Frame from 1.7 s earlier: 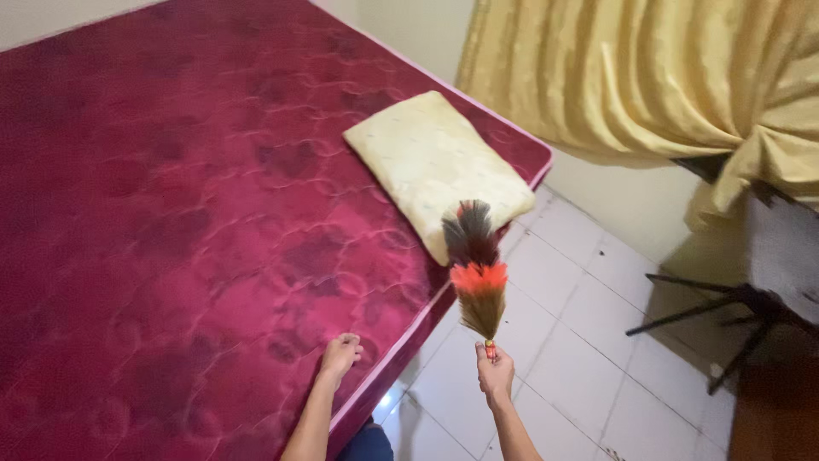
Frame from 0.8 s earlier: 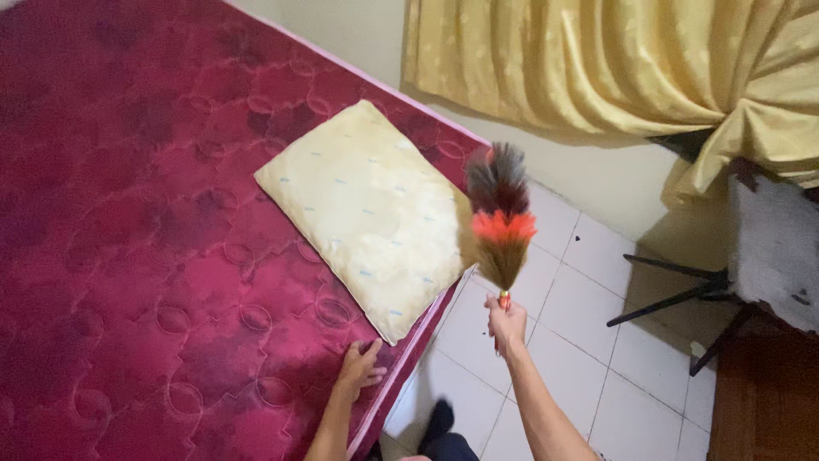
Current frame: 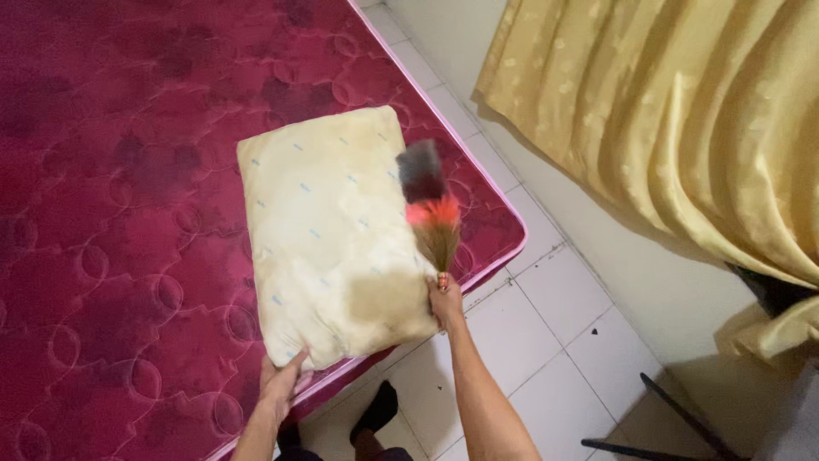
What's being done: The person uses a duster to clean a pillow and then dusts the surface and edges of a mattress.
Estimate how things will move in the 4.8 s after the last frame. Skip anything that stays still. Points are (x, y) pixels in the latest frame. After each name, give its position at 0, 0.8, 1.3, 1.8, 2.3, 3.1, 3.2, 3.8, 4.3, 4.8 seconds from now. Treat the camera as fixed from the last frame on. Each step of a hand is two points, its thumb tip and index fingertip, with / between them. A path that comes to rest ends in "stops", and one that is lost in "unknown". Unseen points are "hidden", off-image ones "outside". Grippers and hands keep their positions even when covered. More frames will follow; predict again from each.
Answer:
feather duster: (433, 214) (475, 298) (401, 248) (363, 260) (512, 235) (519, 256) (467, 247) (286, 284) (429, 245) (482, 269)
pale yellow pillow: (337, 236) (361, 258) (339, 244) (335, 244) (282, 275) (343, 257) (345, 254) (328, 238) (308, 248) (336, 238)
left hand: (306, 349)/(286, 347) (345, 344)/(303, 344) (285, 338)/(286, 335) (278, 342)/(281, 344) (224, 336)/(212, 325) (274, 330)/(273, 340) (275, 332)/(275, 343) (269, 320)/(271, 317) (276, 315)/(256, 297) (316, 321)/(324, 285)
right hand: (427, 276)/(428, 279) (415, 329)/(414, 335) (386, 326)/(389, 330) (385, 330)/(395, 330) (476, 293)/(482, 297) (466, 319)/(472, 324) (432, 322)/(446, 329) (337, 342)/(344, 340) (415, 317)/(423, 318) (461, 334)/(466, 337)

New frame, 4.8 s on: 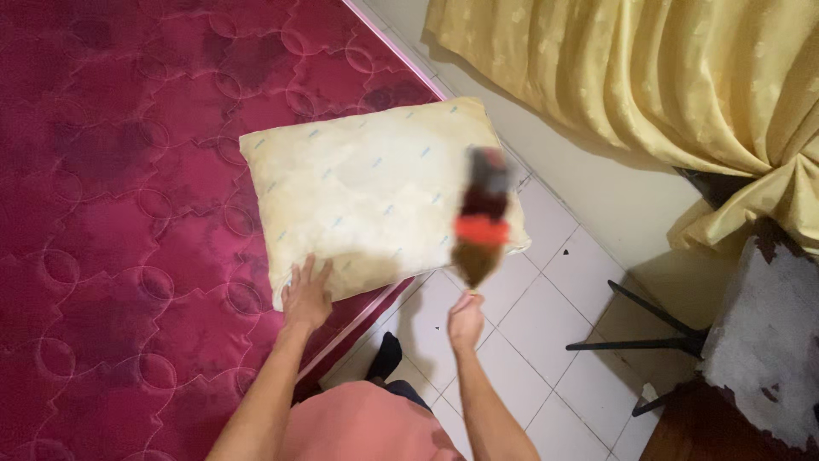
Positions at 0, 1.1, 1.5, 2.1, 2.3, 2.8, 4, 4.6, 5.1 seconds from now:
feather duster: (481, 229) (392, 231) (461, 204) (358, 203) (318, 211) (298, 186) (294, 198) (326, 199) (418, 162)
pale yellow pillow: (377, 199) (386, 209) (388, 213) (395, 207) (399, 200) (399, 208) (371, 228) (357, 236) (364, 237)
left hand: (326, 296)/(329, 259) (323, 298)/(323, 272) (298, 291)/(284, 282) (294, 293)/(280, 303) (295, 289)/(289, 294) (298, 291)/(290, 294) (311, 284)/(297, 252) (318, 284)/(306, 253) (321, 282)/(307, 250)
right hand: (467, 293)/(470, 296) (423, 295)/(428, 297) (450, 278)/(447, 282) (376, 271)/(385, 278) (367, 278)/(379, 281) (336, 247)/(353, 250) (336, 250)/(350, 253) (365, 259)/(376, 260) (445, 233)/(452, 237)

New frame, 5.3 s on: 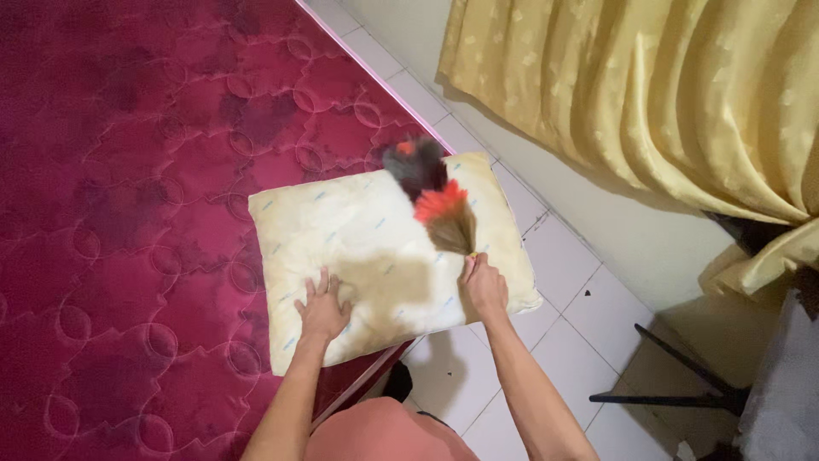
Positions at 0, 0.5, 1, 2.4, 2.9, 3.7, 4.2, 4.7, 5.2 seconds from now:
feather duster: (440, 202) (458, 201) (468, 217) (525, 252) (510, 257) (312, 274) (411, 235) (374, 229) (304, 260)
pale yellow pillow: (389, 259) (393, 265) (392, 261) (377, 246) (377, 227) (407, 210) (413, 213) (414, 220) (411, 227)
left hand: (349, 305)/(335, 275) (353, 303)/(336, 280) (353, 301)/(335, 277) (342, 305)/(324, 277) (333, 327)/(322, 288) (313, 309)/(301, 299) (322, 310)/(315, 315) (316, 316)/(309, 319) (313, 315)/(308, 317)
right hand: (469, 257)/(478, 261) (482, 264)/(490, 269) (492, 282)/(497, 286) (507, 308)/(505, 313) (482, 307)/(482, 321) (365, 329)/(374, 327) (411, 308)/(416, 308) (388, 296)/(398, 299) (351, 311)/(362, 309)

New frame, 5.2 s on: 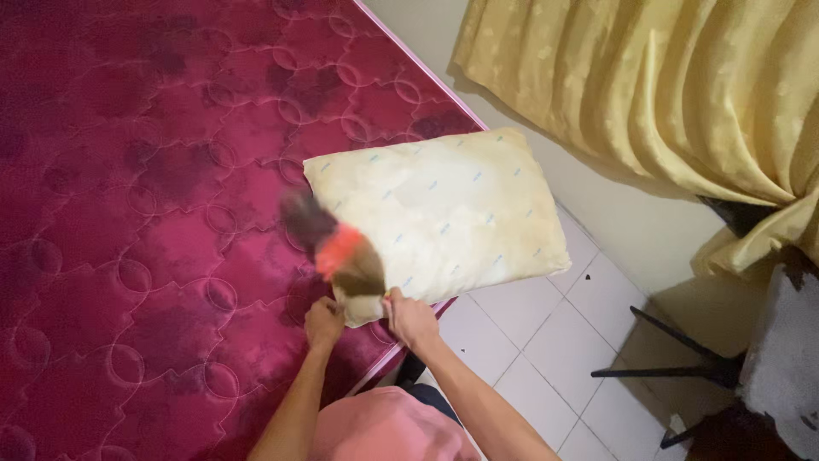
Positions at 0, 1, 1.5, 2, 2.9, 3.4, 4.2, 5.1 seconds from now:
feather duster: (339, 250) (397, 183) (432, 180) (451, 193) (453, 210) (508, 183) (464, 192) (531, 191)
pale yellow pillow: (438, 220) (448, 229) (453, 233) (436, 231) (431, 242) (423, 245) (424, 245) (416, 253)
left hand: (342, 304)/(337, 306) (347, 307)/(338, 300) (368, 301)/(369, 276) (373, 291)/(366, 273) (392, 283)/(376, 255) (389, 284)/(373, 256) (386, 288)/(373, 262) (402, 289)/(391, 258)
right hand: (384, 300)/(393, 299) (415, 244)/(424, 248) (433, 232)/(439, 242) (456, 253)/(462, 260) (480, 270)/(481, 270) (510, 249)/(509, 252) (484, 248)/(481, 254) (521, 261)/(515, 268)

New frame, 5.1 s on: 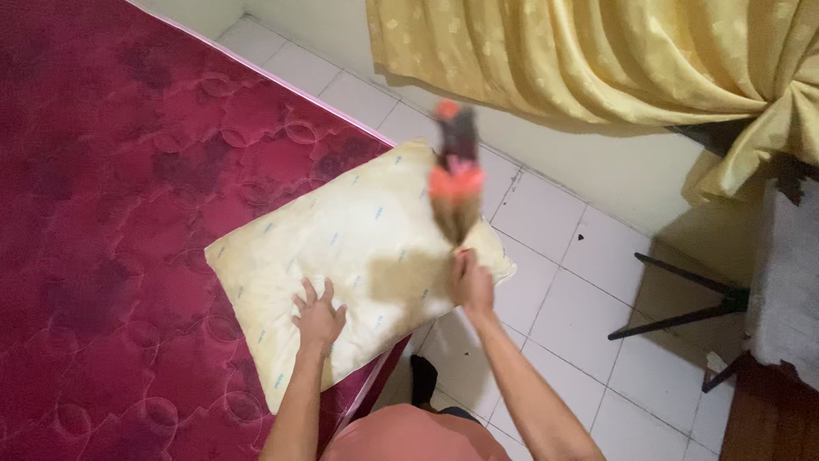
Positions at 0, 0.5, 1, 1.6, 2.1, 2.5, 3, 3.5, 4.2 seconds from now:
feather duster: (456, 181) (474, 215) (479, 235) (494, 227) (380, 259) (377, 242) (418, 256) (336, 252) (374, 191)
pale yellow pillow: (354, 269) (350, 264) (349, 252) (348, 233) (349, 215) (346, 218) (360, 216) (369, 223) (366, 231)
left hand: (346, 310)/(328, 279) (345, 306)/(325, 278) (342, 307)/(326, 280) (340, 314)/(326, 287) (321, 327)/(301, 292) (298, 345)/(263, 330) (288, 337)/(285, 341) (294, 335)/(287, 343) (290, 341)/(282, 342)
right hand: (459, 256)/(457, 263) (467, 279)/(468, 281) (476, 297)/(478, 302) (475, 287)/(479, 294) (418, 316)/(421, 312) (396, 312)/(399, 309) (424, 322)/(430, 320) (373, 322)/(376, 317) (386, 260)/(396, 262)

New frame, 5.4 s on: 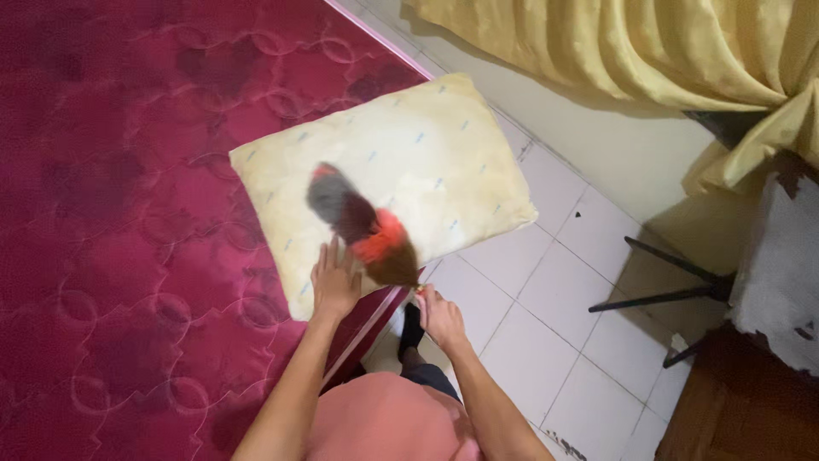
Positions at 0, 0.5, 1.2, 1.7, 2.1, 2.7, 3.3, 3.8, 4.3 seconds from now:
feather duster: (376, 237) (529, 214) (441, 159) (527, 170) (564, 255) (563, 176) outside (564, 86) (552, 182)
pale yellow pillow: (381, 190) (372, 200) (371, 228) (382, 228) (402, 222) (395, 206) (378, 227) (381, 268) (387, 268)
left hand: (359, 273)/(347, 243) (356, 279)/(344, 247) (366, 280)/(354, 247) (366, 282)/(347, 250) (334, 338)/(269, 290) (267, 292)/(263, 276) (181, 209)/(181, 210) (242, 234)/(234, 235) (300, 325)/(288, 325)
right hand: (420, 296)/(426, 294) (495, 265)/(498, 272) (460, 231)/(463, 231) (517, 226)/(520, 231) (524, 252)/(524, 267) (524, 218)/(517, 219) (552, 95)/(552, 107) (500, 150)/(499, 154) (515, 231)/(515, 236)

